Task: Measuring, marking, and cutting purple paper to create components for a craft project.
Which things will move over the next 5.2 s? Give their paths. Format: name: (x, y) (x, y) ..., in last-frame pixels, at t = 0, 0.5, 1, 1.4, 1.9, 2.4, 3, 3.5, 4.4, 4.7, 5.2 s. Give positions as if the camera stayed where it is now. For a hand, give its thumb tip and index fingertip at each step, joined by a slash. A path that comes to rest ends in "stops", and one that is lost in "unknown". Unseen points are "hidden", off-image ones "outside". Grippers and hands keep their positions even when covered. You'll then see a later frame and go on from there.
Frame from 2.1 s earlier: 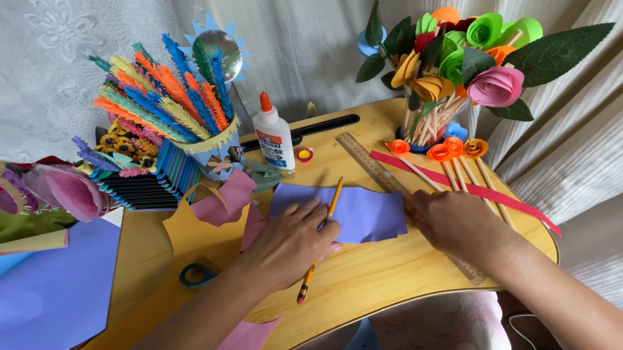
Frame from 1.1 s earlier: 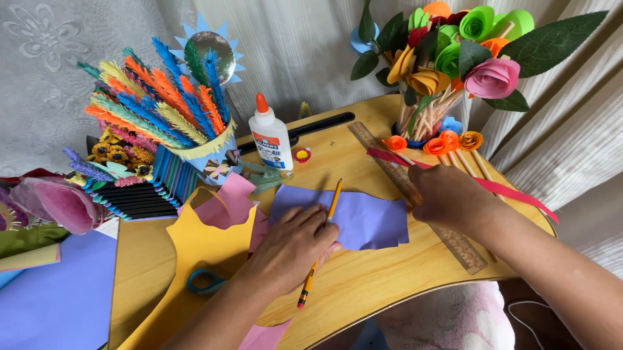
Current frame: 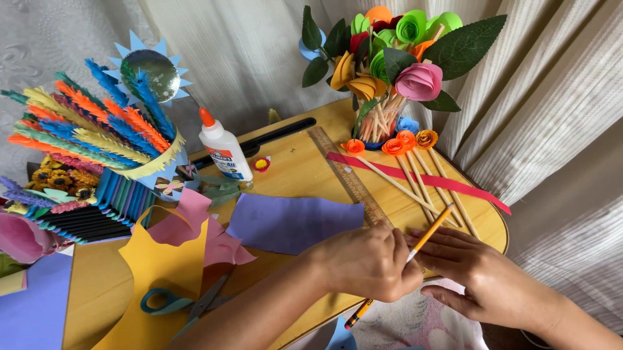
yellow pencil: (403, 263) (425, 259) (332, 179) (268, 221) (250, 243) (268, 250) (279, 238) (274, 245) (247, 237) stops
clear plastic ruler: (365, 201) (372, 198) (403, 198) (331, 209) (311, 245) (326, 253) (341, 243) (337, 244) (311, 235) (313, 236) (324, 245)
small purple paper piece: (295, 225) (295, 225) (295, 225) (295, 225) (295, 225) (325, 239) (338, 236) (337, 236) (323, 232) (322, 233) (333, 234)
left hand: (412, 260)/(402, 256) (426, 264)/(421, 259) (339, 193)/(348, 185) (251, 224)/(275, 210) (258, 255)/(267, 230) (280, 266)/(281, 241) (299, 257)/(293, 229) (292, 256)/(287, 235) (260, 254)/(263, 229) (246, 242)/(265, 232) (245, 245)/(264, 236)
right hand: (425, 296)/(411, 268) (417, 274)/(418, 252) (541, 272)/(522, 248) (439, 239)/(437, 195) (413, 226)/(391, 206) (358, 241)/(331, 229) (376, 230)/(347, 224) (320, 161)/(309, 143) (351, 252)/(331, 240) (360, 256)/(340, 234) (389, 236)/(356, 224)

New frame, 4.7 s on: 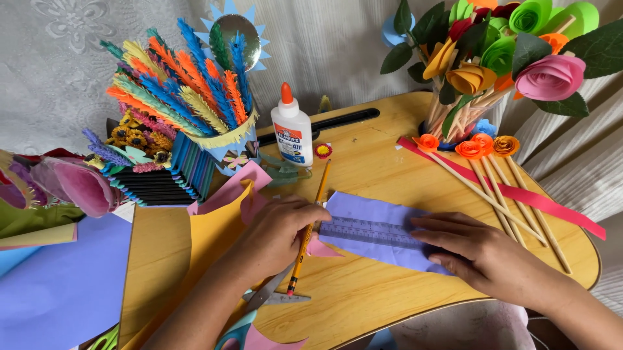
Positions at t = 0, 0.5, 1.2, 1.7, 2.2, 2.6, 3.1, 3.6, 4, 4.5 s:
yellow pencil: (310, 227) (307, 228) (307, 224) (328, 243) (320, 231) (320, 234) (326, 233) (307, 218) (307, 226) (304, 229)
clear plastic ruler: (380, 233) (390, 244) (389, 230) (401, 233) (398, 231) (400, 234) (395, 237) (400, 235) (387, 225) (389, 225)
small purple paper piece: (386, 231) (394, 234) (394, 224) (398, 227) (397, 229) (400, 230) (401, 232) (398, 240) stops
left hand: (304, 229)/(328, 222) (304, 232)/(327, 226) (306, 235)/(326, 217) (323, 243)/(339, 238) (336, 254)/(335, 225) (339, 251)/(336, 227) (350, 255)/(342, 224) (313, 223)/(319, 213) (311, 222)/(317, 221) (318, 230)/(316, 220)
right hand: (433, 262)/(410, 235) (463, 246)/(425, 227) (446, 238)/(419, 227) (389, 326)/(388, 259) (503, 253)/(451, 229) (464, 255)/(443, 229) (388, 343)/(387, 267) (395, 342)/(392, 271) (409, 333)/(389, 269) (415, 271)/(406, 254)

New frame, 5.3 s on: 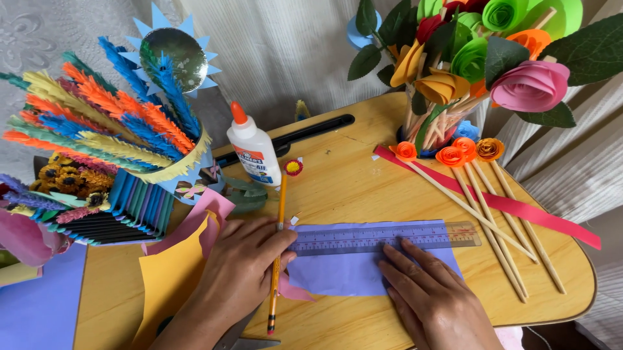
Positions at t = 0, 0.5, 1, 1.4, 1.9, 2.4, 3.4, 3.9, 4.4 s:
left hand: (293, 250)/(290, 243) (284, 247)/(285, 246) (285, 249)/(284, 245) (262, 253)/(281, 245) (265, 246)/(283, 245) (265, 247)/(285, 242) (267, 249)/(285, 241) (269, 247)/(286, 241) (262, 251)/(284, 245)
right hand: (389, 291)/(380, 264) (394, 290)/(384, 265) (385, 299)/(381, 262) (356, 313)/(327, 281) (356, 324)/(329, 286) (354, 326)/(329, 286) (382, 285)/(380, 258) stops

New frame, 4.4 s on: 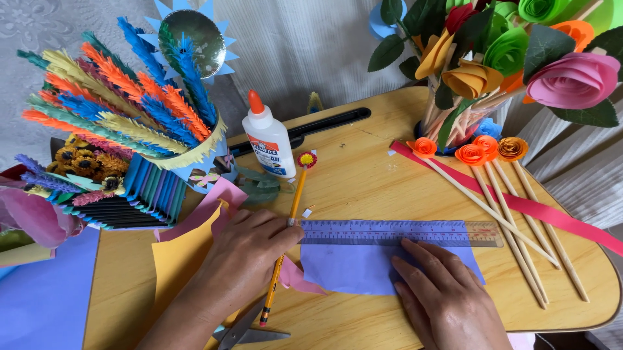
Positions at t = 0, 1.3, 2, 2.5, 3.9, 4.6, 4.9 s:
yellow pencil: (284, 246) (291, 250) (438, 224) (443, 229) (371, 227) (248, 213) (204, 219)
left hand: (273, 245)/(296, 239) (288, 248)/(298, 241) (472, 228)/(463, 246) (475, 233)/(465, 247) (399, 231)/(399, 243) (270, 214)/(281, 235) (234, 216)/(261, 219)
right hand: (397, 285)/(395, 260) (416, 233)/(400, 239) (429, 231)/(427, 238) (416, 231)/(413, 236) (418, 235)/(393, 234) stops

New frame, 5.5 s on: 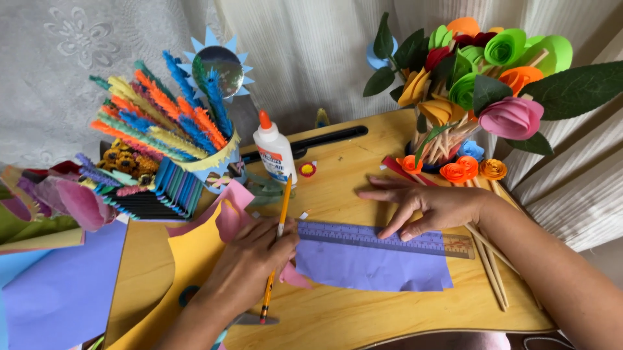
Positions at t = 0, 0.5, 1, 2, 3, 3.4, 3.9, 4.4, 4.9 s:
yellow pencil: (276, 249) (275, 250) (273, 242) (272, 241) (285, 235) (284, 229) (282, 235) (281, 249) (280, 248)
left hand: (290, 252)/(296, 242) (277, 256)/(295, 242) (267, 249)/(292, 230) (268, 245)/(286, 240) (265, 237)/(280, 244) (261, 237)/(282, 242) (263, 242)/(281, 246) (276, 263)/(293, 236) (279, 254)/(291, 241)
right hand: (402, 241)/(382, 241) (401, 236)/(382, 239) (441, 224)/(428, 209) (449, 269)/(446, 243) (444, 277)/(447, 243) stops

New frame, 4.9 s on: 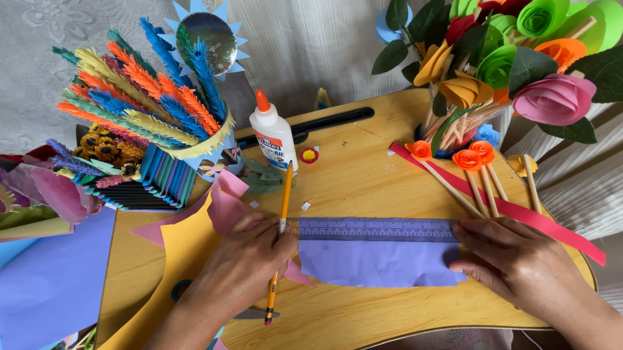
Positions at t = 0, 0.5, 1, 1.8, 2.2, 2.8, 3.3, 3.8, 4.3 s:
yellow pencil: (279, 243) (279, 244) (280, 244) (282, 243) (283, 242) (286, 253) (425, 242) (426, 235) (360, 235)
left hand: (279, 249)/(291, 235) (278, 251)/(293, 229) (275, 253)/(292, 234) (275, 250)/(294, 234) (269, 253)/(289, 241) (313, 253)/(322, 220) (461, 231)/(424, 249) (457, 222)/(429, 242) (393, 222)/(360, 238)
right hand: (456, 271)/(458, 234) (455, 271)/(458, 235) (455, 272)/(457, 234) (461, 252)/(454, 233) (434, 236)/(445, 225) (433, 224)/(386, 229) (425, 232)/(415, 227) (429, 230)/(395, 221) (435, 224)/(393, 231)

